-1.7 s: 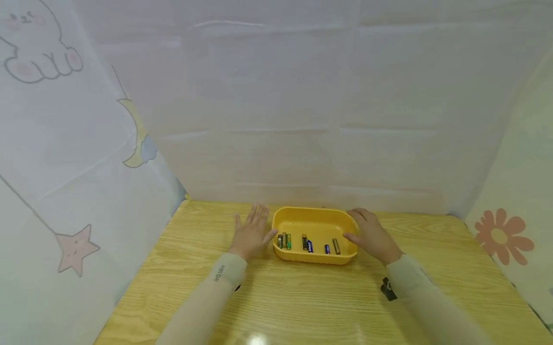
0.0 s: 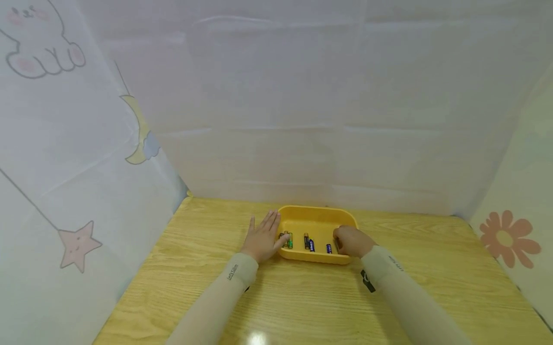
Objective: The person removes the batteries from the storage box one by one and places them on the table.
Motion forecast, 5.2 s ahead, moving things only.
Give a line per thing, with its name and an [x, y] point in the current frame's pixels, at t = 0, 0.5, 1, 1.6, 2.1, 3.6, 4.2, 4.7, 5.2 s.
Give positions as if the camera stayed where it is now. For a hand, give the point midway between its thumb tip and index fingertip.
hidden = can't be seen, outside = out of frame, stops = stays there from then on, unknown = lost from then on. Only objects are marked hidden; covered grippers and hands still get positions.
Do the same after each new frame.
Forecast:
gold and black battery: [337, 245] [335, 244] [334, 240] [331, 238] [326, 242] [293, 271] [283, 275] stops
right hand: [344, 251] [340, 248] [337, 244] [336, 239] [332, 243] [298, 272] [289, 276] [285, 279] [284, 280]

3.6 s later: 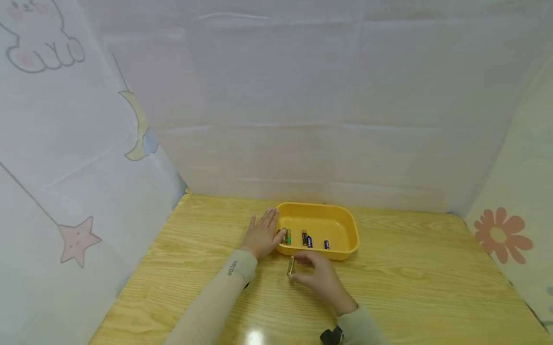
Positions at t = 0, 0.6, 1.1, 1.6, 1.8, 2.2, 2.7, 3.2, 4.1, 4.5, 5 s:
gold and black battery: [291, 266] [282, 271] stops
right hand: [296, 268] [287, 271] [284, 275] [283, 276] [283, 276] [283, 277] [284, 277] [286, 273] [320, 240] [329, 237] [331, 242]

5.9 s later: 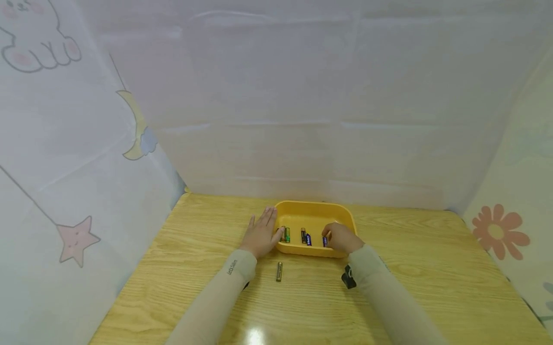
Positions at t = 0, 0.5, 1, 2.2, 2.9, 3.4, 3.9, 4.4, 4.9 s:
blue and yellow battery: [325, 242] [324, 242] [321, 243] [320, 233] [318, 231] [316, 229] [311, 236] [304, 247] [296, 257]
right hand: [332, 243] [330, 243] [330, 243] [326, 235] [324, 234] [322, 232] [318, 239] [311, 250] [302, 260]

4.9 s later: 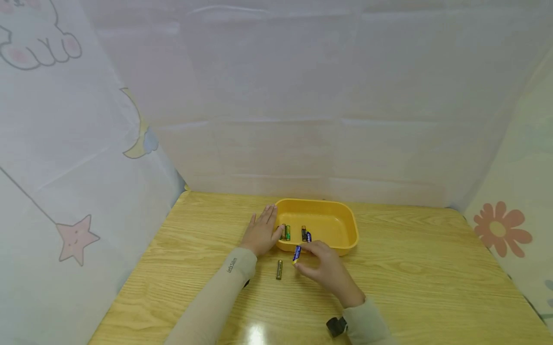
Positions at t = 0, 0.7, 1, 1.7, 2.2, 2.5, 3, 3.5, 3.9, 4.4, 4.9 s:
blue and yellow battery: [296, 255] [291, 265] [288, 267] stops
right hand: [303, 258] [296, 268] [293, 270] [292, 272] [291, 273] [291, 272] [292, 273] [292, 271] [298, 265] [305, 253] [313, 239]

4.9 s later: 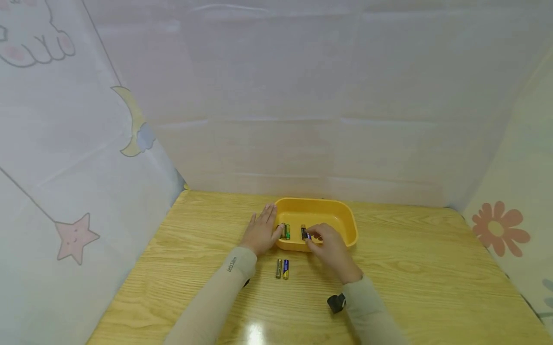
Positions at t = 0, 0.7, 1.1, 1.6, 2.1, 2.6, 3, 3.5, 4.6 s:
right hand: [312, 238] [316, 234] [315, 234] [314, 236] [314, 236] [315, 236] [314, 236] [313, 234] [313, 226]

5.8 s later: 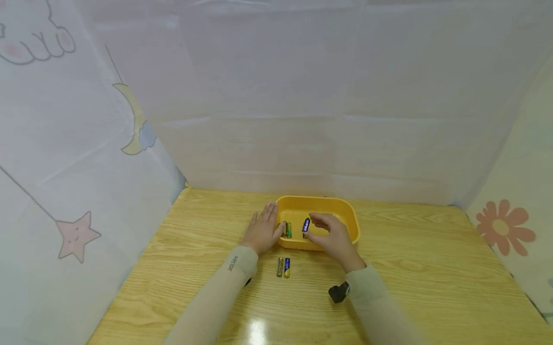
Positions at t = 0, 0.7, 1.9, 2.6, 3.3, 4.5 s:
blue and yellow battery: [306, 224] [303, 236] [296, 256] [295, 261] [295, 266] [293, 267]
right hand: [313, 225] [309, 238] [304, 259] [301, 264] [300, 267] [298, 270]

